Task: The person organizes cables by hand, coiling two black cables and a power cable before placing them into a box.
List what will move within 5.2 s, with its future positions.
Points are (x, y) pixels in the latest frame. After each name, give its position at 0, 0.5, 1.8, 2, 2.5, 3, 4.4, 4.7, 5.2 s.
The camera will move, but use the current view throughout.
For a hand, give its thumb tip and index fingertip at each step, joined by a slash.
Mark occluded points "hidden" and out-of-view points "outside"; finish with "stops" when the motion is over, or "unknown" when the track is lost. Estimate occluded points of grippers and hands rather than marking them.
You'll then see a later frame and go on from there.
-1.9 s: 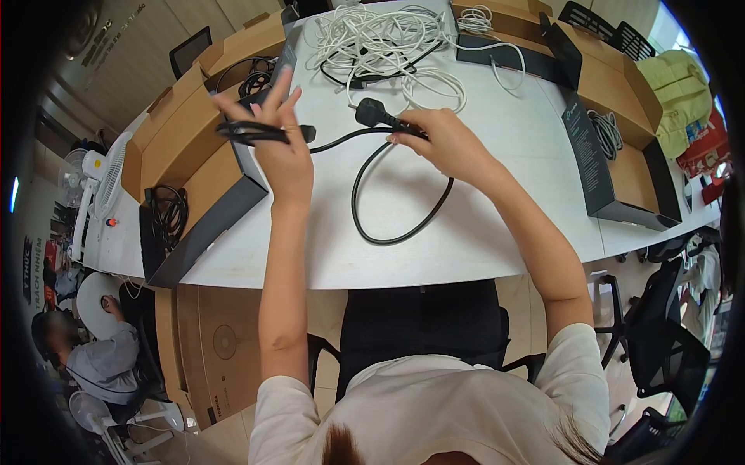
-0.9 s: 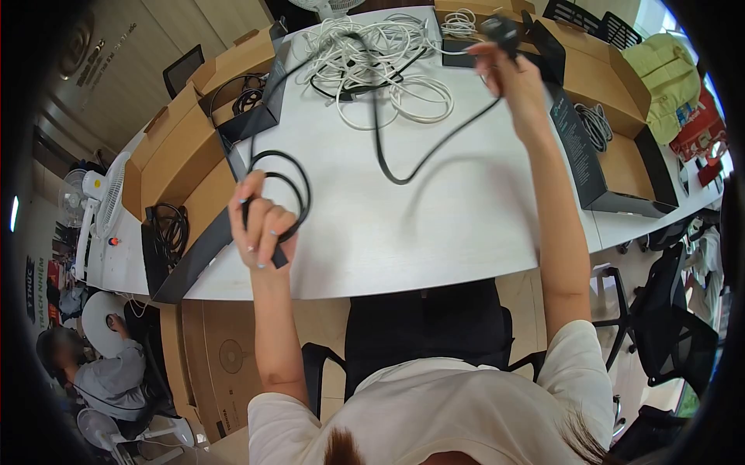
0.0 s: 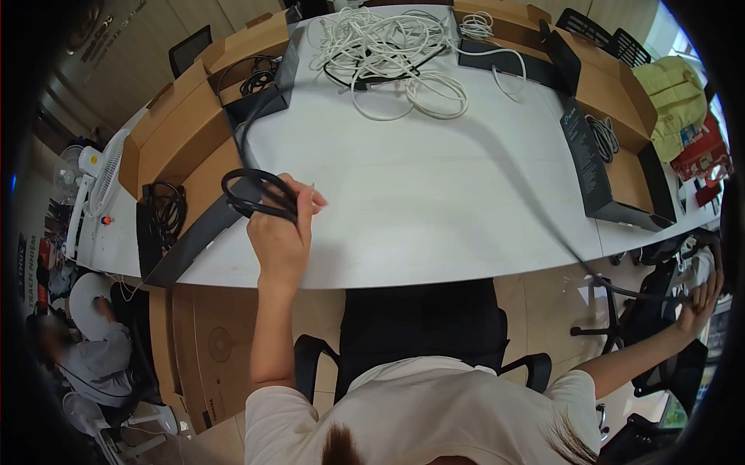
thick black power cable with plug: (256, 192) (381, 160) (436, 181) (432, 206) (413, 171) (421, 188) (375, 207) (283, 200) (308, 200)
left hand: (303, 187)/(299, 190) (386, 205)/(403, 228) (412, 187)/(417, 160) (416, 199)/(427, 170) (421, 197)/(422, 173) (398, 224)/(387, 235) (316, 205)/(320, 229) (212, 205)/(208, 217) (356, 185)/(357, 184)
right hand: (716, 288)/(717, 270) (675, 264)/(657, 260) (490, 345)/(461, 382) (499, 320)/(459, 373) (532, 222)/(526, 235) (553, 237)/(532, 246) (558, 198)/(539, 204) (590, 234)/(580, 230) (614, 254)/(602, 263)

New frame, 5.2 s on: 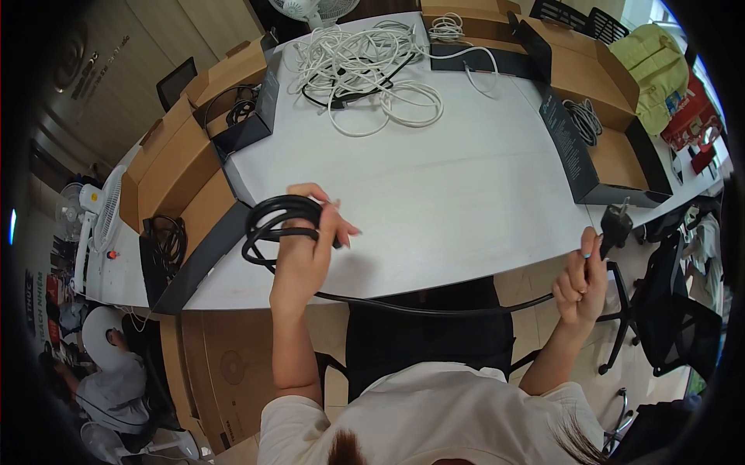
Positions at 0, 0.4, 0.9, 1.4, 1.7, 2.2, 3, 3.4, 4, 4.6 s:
thick black power cable with plug: (283, 223) (369, 265) (363, 262) (332, 194) (366, 196) (450, 210) (486, 218) (488, 225) (480, 223) (463, 228)
left hand: (327, 205)/(330, 203) (400, 293)/(398, 294) (261, 316)/(278, 341) (261, 171)/(296, 160) (348, 159)/(375, 157) (480, 225)/(475, 240) (490, 233)/(466, 212) (494, 252)/(484, 245) (451, 235)/(464, 222) (455, 222)/(465, 235)
right hand: (601, 238)/(587, 250) (665, 217)/(671, 216) (589, 145)/(587, 145) (498, 261)/(485, 255) (516, 271)/(506, 249) (572, 191)/(535, 186) (534, 187)/(515, 184) (532, 182)/(513, 178) (503, 178)/(491, 167) (457, 201)/(439, 195)

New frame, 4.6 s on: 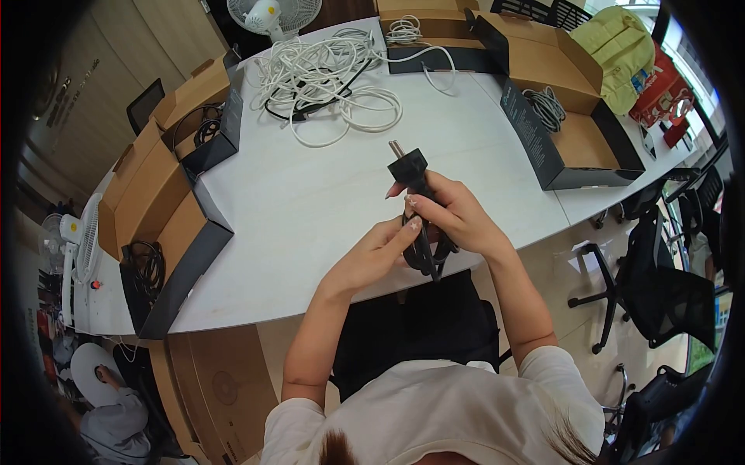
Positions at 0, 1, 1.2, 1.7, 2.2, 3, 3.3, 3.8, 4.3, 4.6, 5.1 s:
thick black power cable with plug: (424, 227) (402, 195) (409, 197) (410, 182) (406, 175) (399, 187) (403, 182) (396, 180) (287, 185) (141, 225) (163, 226)
left hand: (415, 221)/(429, 233) (367, 180)/(396, 183) (373, 176)/(406, 183) (393, 181)/(392, 171) (388, 195)/(388, 161) (369, 193)/(375, 165) (373, 197)/(372, 166) (408, 210)/(370, 175) (279, 195)/(265, 174) (128, 230)/(133, 224) (154, 220)/(153, 223)
right hand: (413, 200)/(396, 196) (436, 196)/(421, 154) (424, 250)/(409, 222) (427, 238)/(412, 198) (418, 234)/(412, 189) (417, 222)/(411, 194) (409, 217)/(400, 187) (401, 228)/(398, 189) (454, 231)/(445, 216) (492, 192)/(485, 178) (481, 192)/(470, 181)

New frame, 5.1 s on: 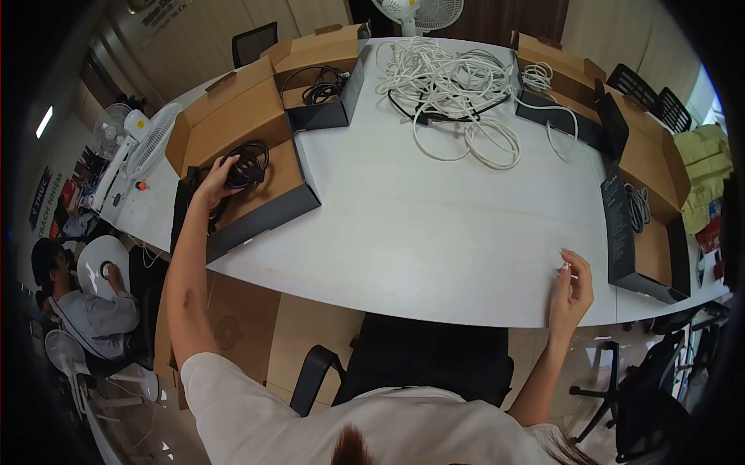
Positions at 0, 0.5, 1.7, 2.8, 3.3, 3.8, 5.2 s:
thin black HDMI cable: (438, 117) (438, 117) (438, 117) (449, 115) (467, 82) (464, 50) (454, 150)
left hand: (238, 156)/(234, 157) (254, 156)/(240, 134) (289, 128)/(291, 93) (441, 123)/(443, 114) (442, 83)/(445, 87) outside/(427, 5) (344, 201)/(375, 191)
right hand: (570, 268)/(565, 255) (567, 268)/(563, 256) (554, 265)/(551, 255) (507, 111)/(501, 119) (527, 108)/(514, 119) (510, 129)/(509, 131) (472, 245)/(465, 236)

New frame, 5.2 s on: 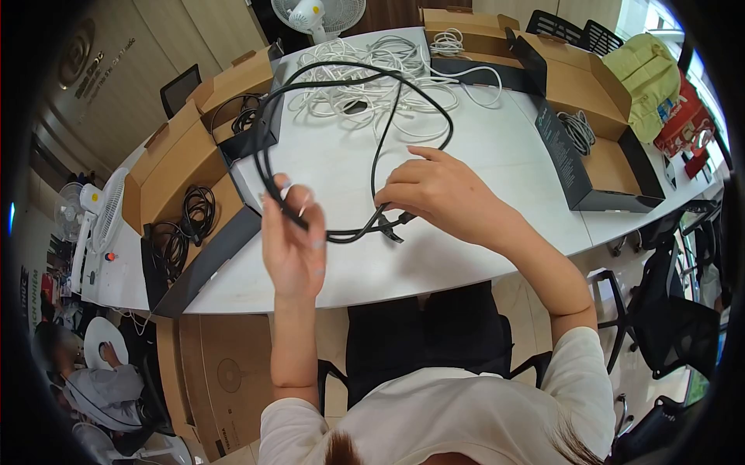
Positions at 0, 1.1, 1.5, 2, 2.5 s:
thin black HDMI cable: (355, 128) (453, 159) (463, 193) (474, 200) (423, 153)
left hand: (260, 199)/(285, 183) (289, 164)/(303, 159) (267, 149)/(272, 140) (385, 294)/(372, 298) (285, 177)/(298, 204)
right hand: (397, 207)/(387, 202) (534, 138)/(528, 135) (549, 137)/(540, 135) (564, 109)/(554, 103) (486, 153)/(469, 155)

